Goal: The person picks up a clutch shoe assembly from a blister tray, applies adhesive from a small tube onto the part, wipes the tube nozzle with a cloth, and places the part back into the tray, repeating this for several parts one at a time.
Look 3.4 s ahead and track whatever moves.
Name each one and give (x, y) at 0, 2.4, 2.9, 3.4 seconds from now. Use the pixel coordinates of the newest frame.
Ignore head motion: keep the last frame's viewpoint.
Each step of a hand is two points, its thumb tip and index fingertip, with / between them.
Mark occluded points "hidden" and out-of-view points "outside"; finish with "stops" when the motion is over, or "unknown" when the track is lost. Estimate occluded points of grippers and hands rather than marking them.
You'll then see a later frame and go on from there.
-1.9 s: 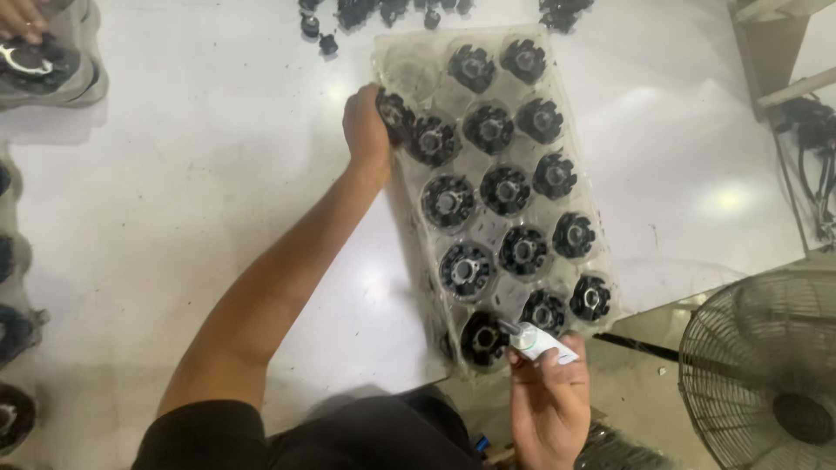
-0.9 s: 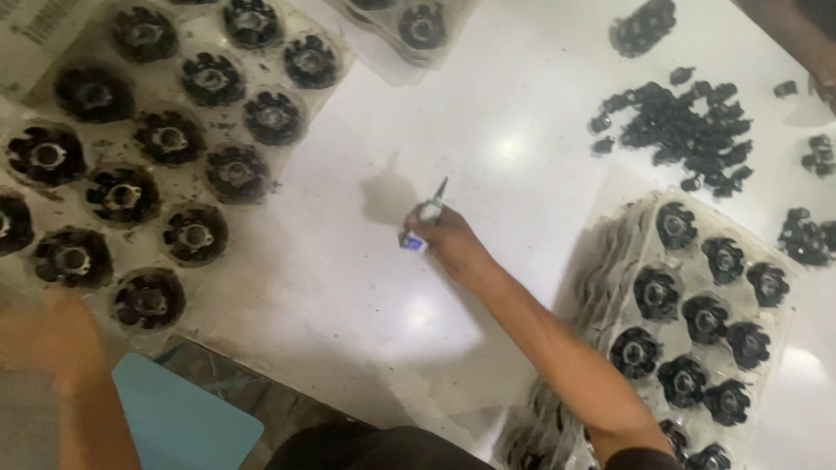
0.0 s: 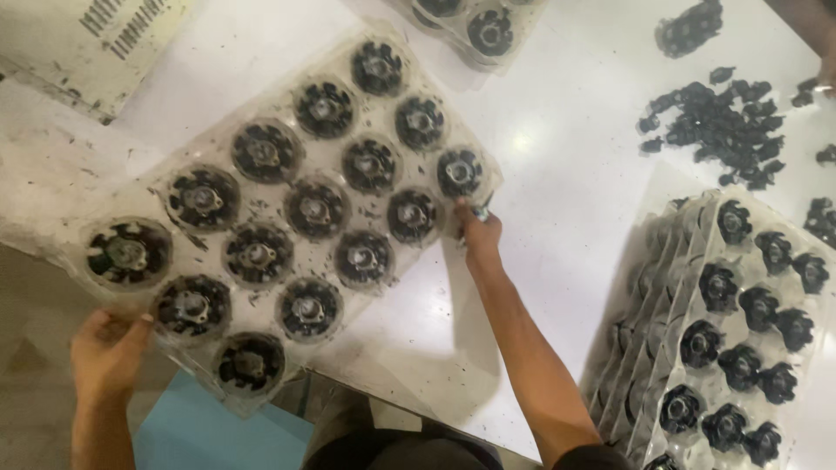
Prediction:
white adhesive tube: (475, 215) hidden hidden outside
clear blister tray full of parts: (307, 211) (696, 331) (647, 329) (714, 355)
left hand: (150, 314)/(144, 310) outside outside (589, 428)/(573, 425)

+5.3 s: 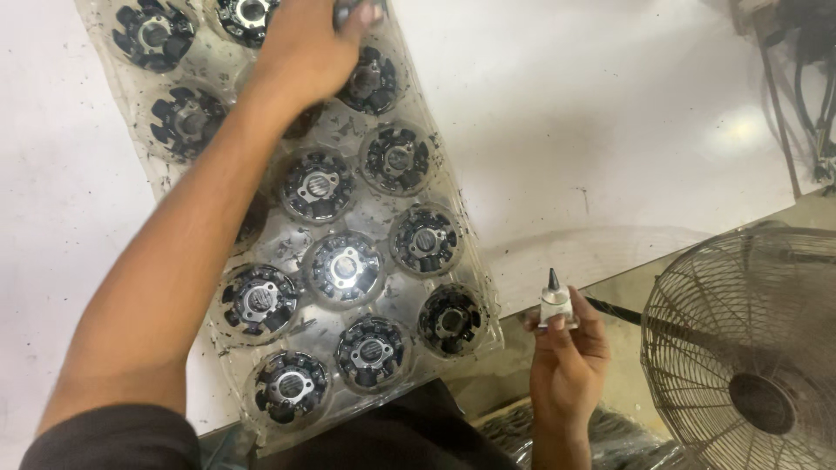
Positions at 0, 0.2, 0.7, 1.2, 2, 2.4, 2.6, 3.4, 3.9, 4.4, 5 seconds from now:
white adhesive tube: (555, 303) (543, 294) (398, 352) (406, 443) (385, 462) (385, 457) (381, 453) (366, 431) (352, 423) (469, 349) (498, 348)
black round assembly with metal hub: (350, 13) (322, 174) (126, 388) outside outside outside outside (209, 420) (224, 396) (286, 203) outside
left hand: (360, 24)/(340, 19) (324, 191)/(318, 187) (135, 367)/(200, 254) outside/(211, 446) outside/(211, 409) outside/(184, 407) outside/(156, 373) (155, 394)/(214, 345) (165, 376)/(227, 334) (243, 168)/(290, 168) outside
right hand: (558, 322)/(568, 295) (546, 311)/(564, 297) (403, 359)/(432, 353) (406, 432)/outside outside (398, 462)/outside (392, 453)/outside (389, 435)/outside (382, 422)/(379, 454) (474, 355)/(503, 360) (500, 357)/(524, 358)

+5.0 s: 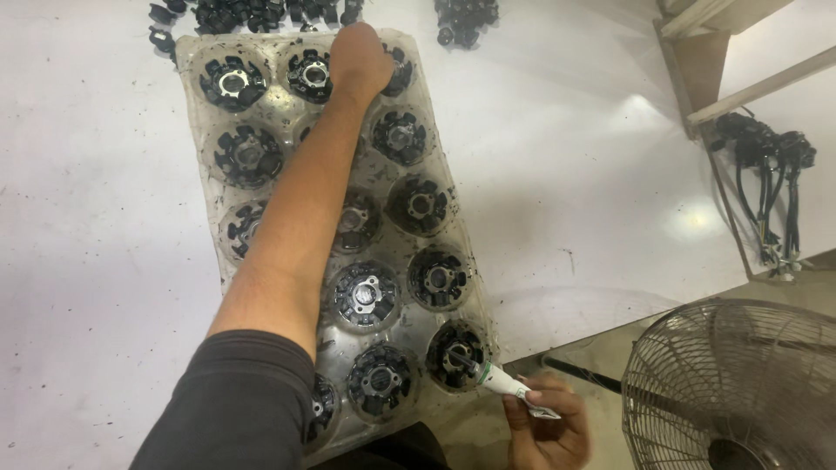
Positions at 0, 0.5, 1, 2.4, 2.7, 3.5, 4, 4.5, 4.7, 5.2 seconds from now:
white adhesive tube: (507, 385) (451, 351) (279, 402) outside (3, 365) outside outside outside outside outside
left hand: (382, 48)/(375, 41) (175, 208)/(171, 183) outside outside outside outside outside outside outside outside
right hand: (508, 395)/(532, 396) (458, 359)/(478, 351) (293, 411)/(310, 399) outside outside/(30, 359) outside/(13, 385) outside outside outside outside

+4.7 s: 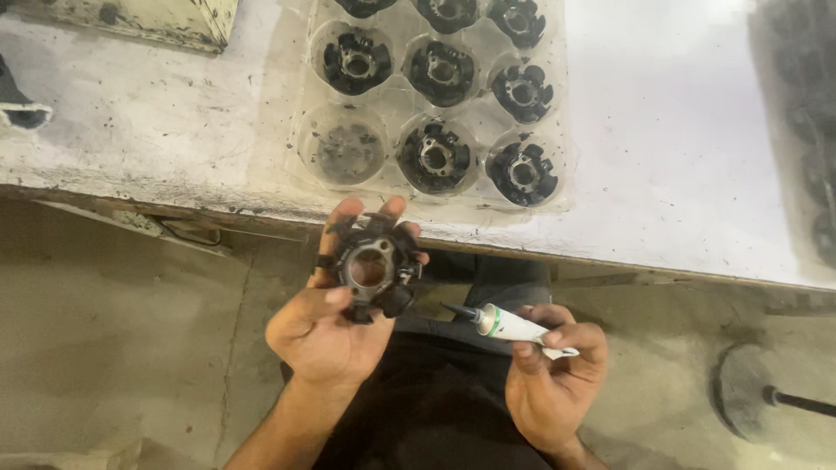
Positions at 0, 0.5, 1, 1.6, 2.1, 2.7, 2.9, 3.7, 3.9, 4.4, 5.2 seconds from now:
white adhesive tube: (515, 328) (507, 353) (505, 347) (511, 350) (524, 342) (519, 337) (517, 339) (547, 311) (548, 308) (563, 302) (524, 344)
black round assembly with metal hub: (371, 268) (407, 265) (418, 253) (422, 252) (415, 256) (421, 258) (421, 257) (351, 144) stops
black round assembly with metal hub: (357, 63) (357, 63) (357, 63) (357, 63) (357, 63) (357, 63) (357, 63) (357, 63) (363, 63) (408, 168) (437, 244)
left hand: (330, 291)/(359, 211) (409, 286)/(423, 251) (421, 266)/(438, 239) (414, 262)/(434, 239) (366, 252)/(405, 214) (376, 247)/(417, 222) (374, 243)/(419, 222) (320, 124)/(333, 104) (356, 89)/(353, 75) (363, 173)/(384, 193) (438, 279)/(450, 234)
right hand: (522, 347)/(554, 341) (499, 355)/(539, 372) (505, 360)/(522, 367) (510, 362)/(527, 370) (525, 337)/(561, 358) (518, 336)/(547, 352) (514, 342)/(540, 353) (553, 317)/(582, 326) (552, 318)/(580, 324) (572, 313)/(594, 308) (522, 346)/(567, 362)

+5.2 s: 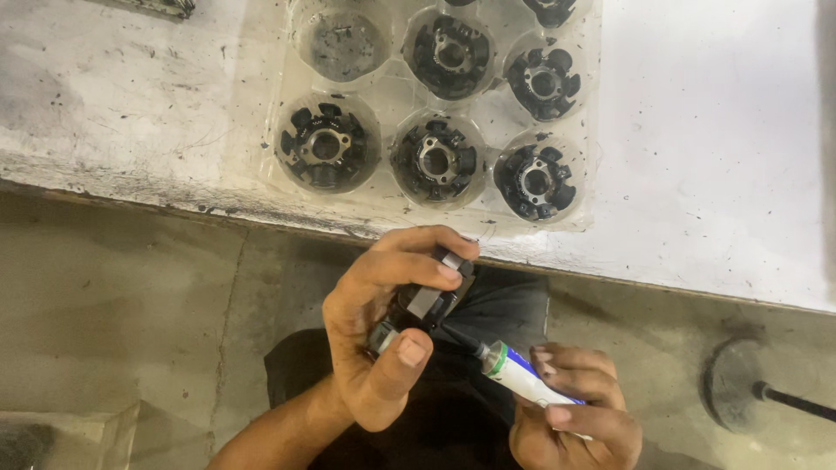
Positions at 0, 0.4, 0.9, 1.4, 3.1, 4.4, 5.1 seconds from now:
white adhesive tube: (520, 376) (513, 382) (514, 379) (521, 381) (541, 372) (563, 339) (554, 383)
black round assembly with metal hub: (422, 304) (439, 308) (433, 300) (420, 299) (328, 24) (353, 40) (353, 40)
black round assembly with metal hub: (449, 55) (449, 55) (449, 55) (449, 55) (449, 55) (474, 262) (494, 320)
left hand: (422, 338)/(442, 274) (436, 328)/(458, 288) (392, 293)/(454, 273) (360, 288)/(420, 257) outside (437, 313)/(452, 189) (484, 341)/(504, 292)
right hand: (518, 376)/(566, 403) (514, 395)/(539, 414) (519, 394)/(537, 412) (522, 390)/(551, 410) (537, 372)/(576, 394) (564, 350)/(597, 352) (553, 378)/(592, 408)

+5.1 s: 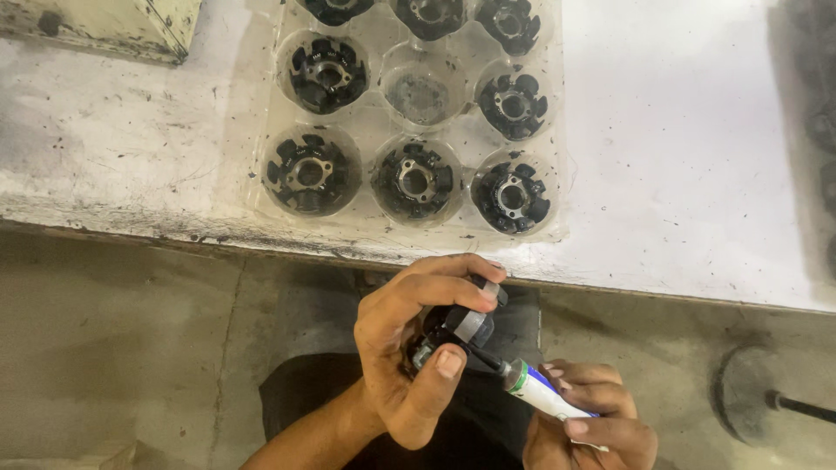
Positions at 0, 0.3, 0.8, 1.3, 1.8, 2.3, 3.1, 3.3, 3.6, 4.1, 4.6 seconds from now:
white adhesive tube: (542, 394) (534, 393) (535, 392) (561, 384) (547, 388) (540, 388) (545, 385) (554, 380) (540, 364) (557, 357) (587, 354)
black round assembly with metal hub: (457, 324) (461, 320) (457, 304) (445, 299) (450, 305) (454, 302) (439, 127) (436, 88) stops
black round assembly with metal hub: (414, 181) (414, 181) (414, 181) (414, 181) (414, 181) (414, 181) (414, 181) (414, 181) (419, 181) (435, 245) (468, 342)
left hand: (457, 349)/(476, 302) (459, 335)/(480, 298) (445, 314)/(471, 283) (410, 294)/(435, 246) (410, 295)/(444, 255) (410, 286)/(451, 259) unknown
right hand: (542, 389)/(580, 417) (530, 404)/(564, 421) (538, 402)/(566, 418) (567, 373)/(598, 407) (538, 378)/(585, 416) (535, 386)/(573, 409) (551, 392)/(583, 400) (557, 386)/(590, 394) (543, 371)/(575, 374) (562, 368)/(591, 376) (596, 366)/(613, 373)

